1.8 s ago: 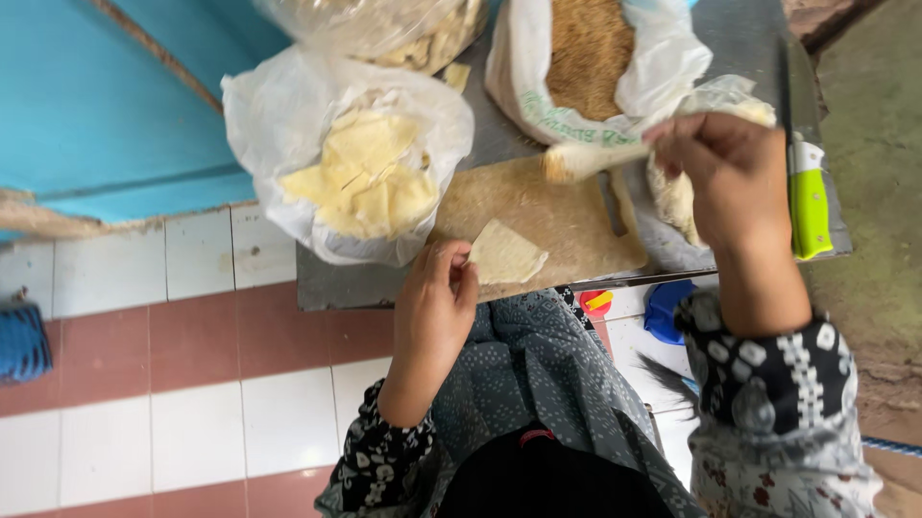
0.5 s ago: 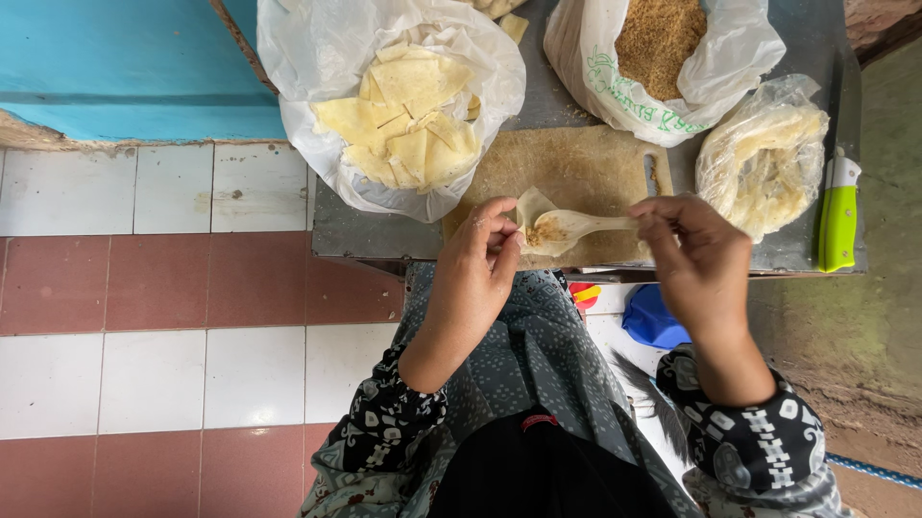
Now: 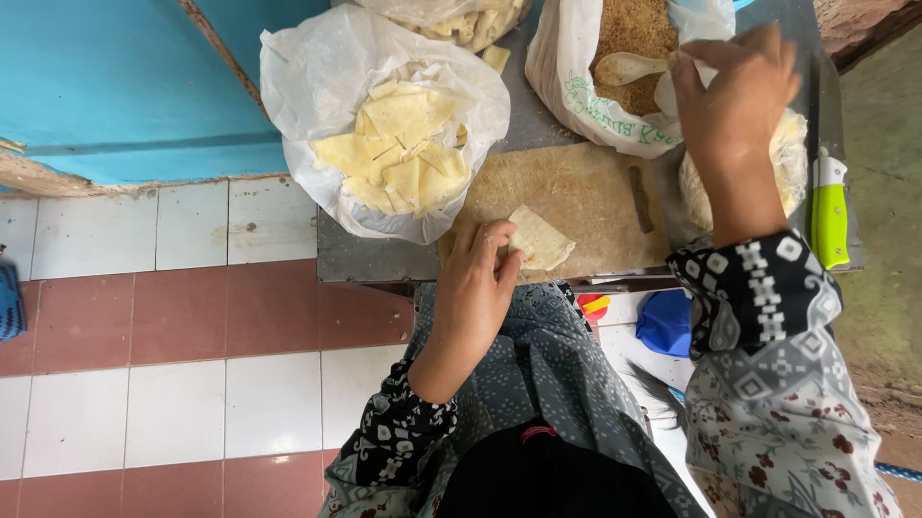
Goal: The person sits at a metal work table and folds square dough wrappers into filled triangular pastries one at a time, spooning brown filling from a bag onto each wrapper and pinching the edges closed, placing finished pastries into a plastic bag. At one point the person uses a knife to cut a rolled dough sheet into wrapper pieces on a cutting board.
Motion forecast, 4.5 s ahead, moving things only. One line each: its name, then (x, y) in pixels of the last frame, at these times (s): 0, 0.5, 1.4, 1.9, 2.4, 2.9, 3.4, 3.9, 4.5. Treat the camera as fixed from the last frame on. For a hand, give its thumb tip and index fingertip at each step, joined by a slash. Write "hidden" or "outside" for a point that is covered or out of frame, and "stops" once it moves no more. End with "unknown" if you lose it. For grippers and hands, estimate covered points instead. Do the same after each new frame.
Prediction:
cream plastic spoon: (643, 66) (652, 103) stops
pale dough wrapper: (537, 240) (535, 243) (529, 237) (527, 235) (530, 239) (527, 243) (530, 242) (523, 239) (521, 232)
left hand: (522, 253)/(510, 228) (521, 257)/(510, 242) (526, 260)/(522, 235) (527, 260)/(527, 240) (527, 259)/(523, 248) (530, 283)/(519, 259) (526, 252)/(512, 246) (514, 271)/(508, 255) (512, 245)/(503, 239)
right hand: (693, 51)/(708, 36) (568, 254)/(577, 245) (553, 260)/(550, 234) (538, 254)/(550, 213) (561, 266)/(555, 231) (545, 273)/(542, 254) (541, 268)/(546, 256) (536, 278)/(535, 256) (535, 254)/(533, 240)

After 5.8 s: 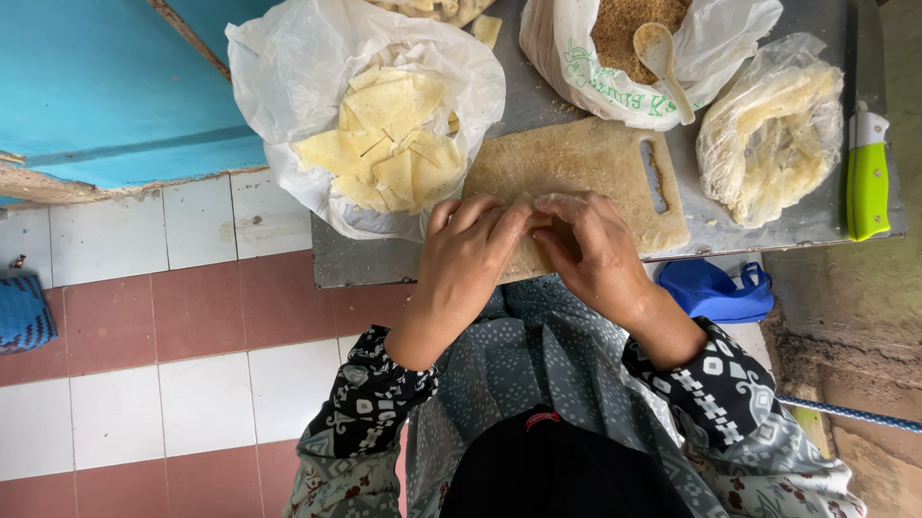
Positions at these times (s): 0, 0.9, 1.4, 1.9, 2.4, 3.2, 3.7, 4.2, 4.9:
pale dough wrapper: (533, 216) (523, 197) hidden hidden hidden hidden hidden hidden hidden
pale dough wrapper: hidden hidden hidden hidden (363, 136) (478, 206) (527, 224) (541, 220) (519, 203)
left hand: (519, 231)/(523, 203) (489, 210)/(479, 147) (384, 222)/(350, 164) (371, 217)/(335, 166) (359, 206)/(321, 164) (462, 216)/(472, 211) (506, 217)/(508, 189) (517, 236)/(516, 180) (501, 207)/(477, 199)
right hand: (539, 236)/(545, 203) (538, 212)/(535, 136) (494, 104)/(479, 17) (413, 20)/(404, 8) (371, 127)/(361, 117) (500, 223)/(500, 196) (553, 228)/(537, 182) (572, 203)/(552, 175) (576, 263)/(545, 225)

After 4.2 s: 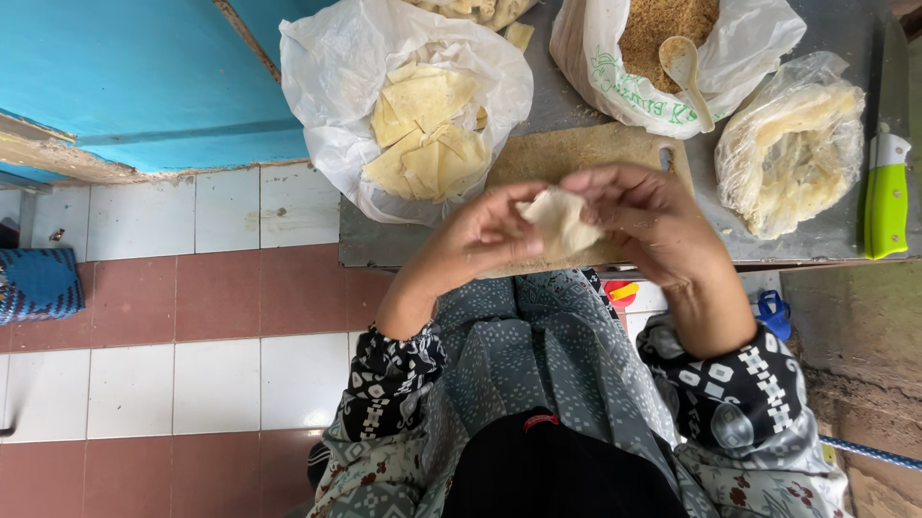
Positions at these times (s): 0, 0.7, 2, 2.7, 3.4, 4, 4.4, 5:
cream plastic spoon: (689, 81) (689, 81) (689, 81) (689, 81) (687, 71) (655, 40) (658, 38) (667, 28)
pale dough wrapper: (558, 222) (538, 204) (539, 212) (527, 219) (547, 210) stops
left hand: (533, 235)/(536, 182) (520, 207)/(497, 198) (513, 216)/(499, 186) (510, 213)/(502, 204) (508, 206)/(501, 204) (512, 207)/(504, 205) (517, 206)/(504, 208) (519, 210)/(504, 207)
right hand: (590, 207)/(571, 178) (590, 267)/(562, 227) (582, 219)/(557, 192) (566, 226)/(527, 180) (708, 104)/(734, 77) (703, 35)/(683, 26) (670, 8)/outside outside

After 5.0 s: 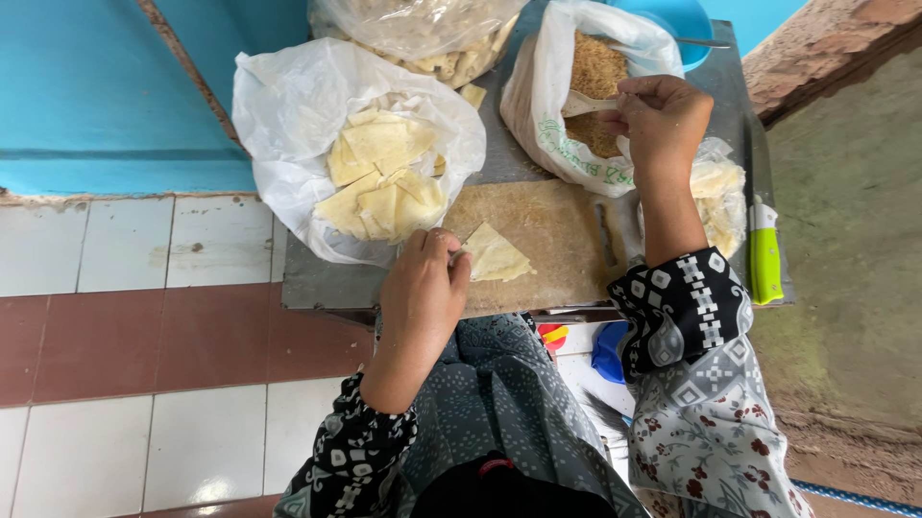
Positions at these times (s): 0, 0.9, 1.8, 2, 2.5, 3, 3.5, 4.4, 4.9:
cream plastic spoon: (594, 105) (611, 113) (526, 249) (518, 255) (515, 256) (516, 253) (526, 248) (597, 124) (597, 124)
left hand: (466, 254)/(452, 250) (456, 253)/(448, 252) (464, 251)/(452, 246) (461, 247)/(451, 235) (460, 252)/(450, 224) (463, 254)/(451, 221) (463, 253)/(452, 219) (471, 264)/(462, 240) (472, 263)/(464, 260)
right hand: (621, 80)/(618, 79) (654, 93)/(652, 91) (573, 241)/(568, 233) (561, 248)/(553, 241) (557, 263)/(549, 252) (560, 268)/(548, 258) (576, 244)/(569, 234) (584, 200)/(589, 182) (511, 269)/(520, 261)

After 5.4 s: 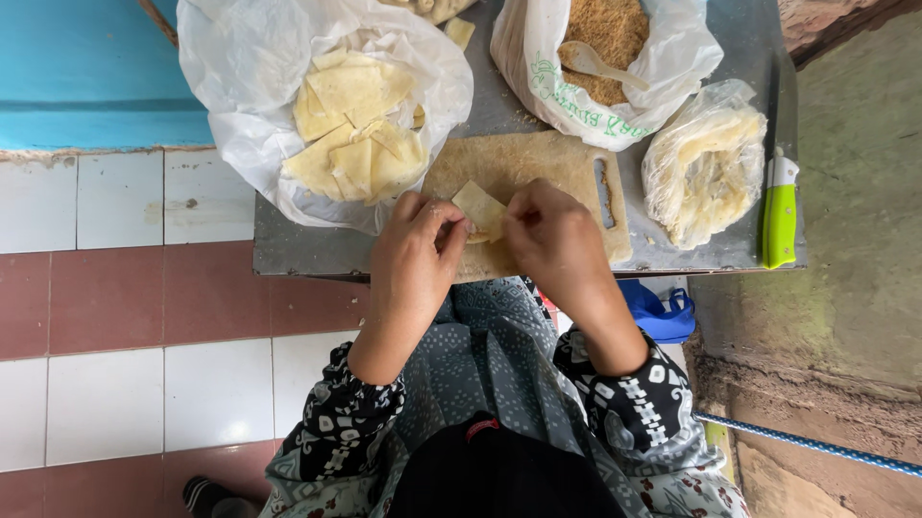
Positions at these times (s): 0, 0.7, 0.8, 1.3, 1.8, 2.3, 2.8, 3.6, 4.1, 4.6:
left hand: (464, 223)/(454, 220) (463, 225)/(461, 200) (463, 225)/(465, 202) (454, 234)/(462, 218) (462, 231)/(462, 210) (453, 250)/(463, 228) (456, 243)/(457, 231) (466, 223)/(454, 216) (452, 227)/(445, 215) (461, 221)/(454, 216)
right hand: (512, 220)/(519, 213) (490, 232)/(487, 211) (488, 233)/(483, 218) (498, 257)/(477, 227) (502, 256)/(478, 227) (493, 248)/(484, 226) (488, 245)/(488, 220) (501, 217)/(502, 204) (478, 237)/(482, 208) (481, 223)/(496, 179)

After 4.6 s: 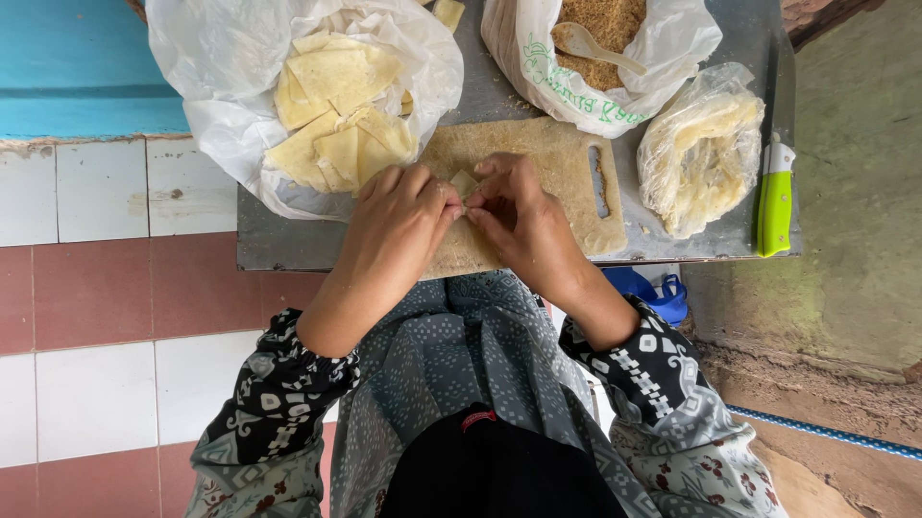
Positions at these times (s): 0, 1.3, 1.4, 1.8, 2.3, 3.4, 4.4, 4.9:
pale dough wrapper: (462, 197) (472, 200) (463, 193) (460, 196) (464, 183) (474, 183) (457, 169) hidden
left hand: (453, 211)/(446, 206) (462, 205)/(459, 169) (462, 204)/(460, 162) (456, 210)/(460, 160) (456, 200)/(457, 166) (453, 186)/(464, 143) (340, 174)/(258, 113) (327, 188)/(232, 131)
right hand: (474, 213)/(488, 167) (475, 214)/(489, 168) (470, 214)/(483, 168) (473, 211)/(486, 174) (472, 207)/(484, 164) (476, 197)/(488, 153) (465, 182)/(483, 102) (441, 46)/outside

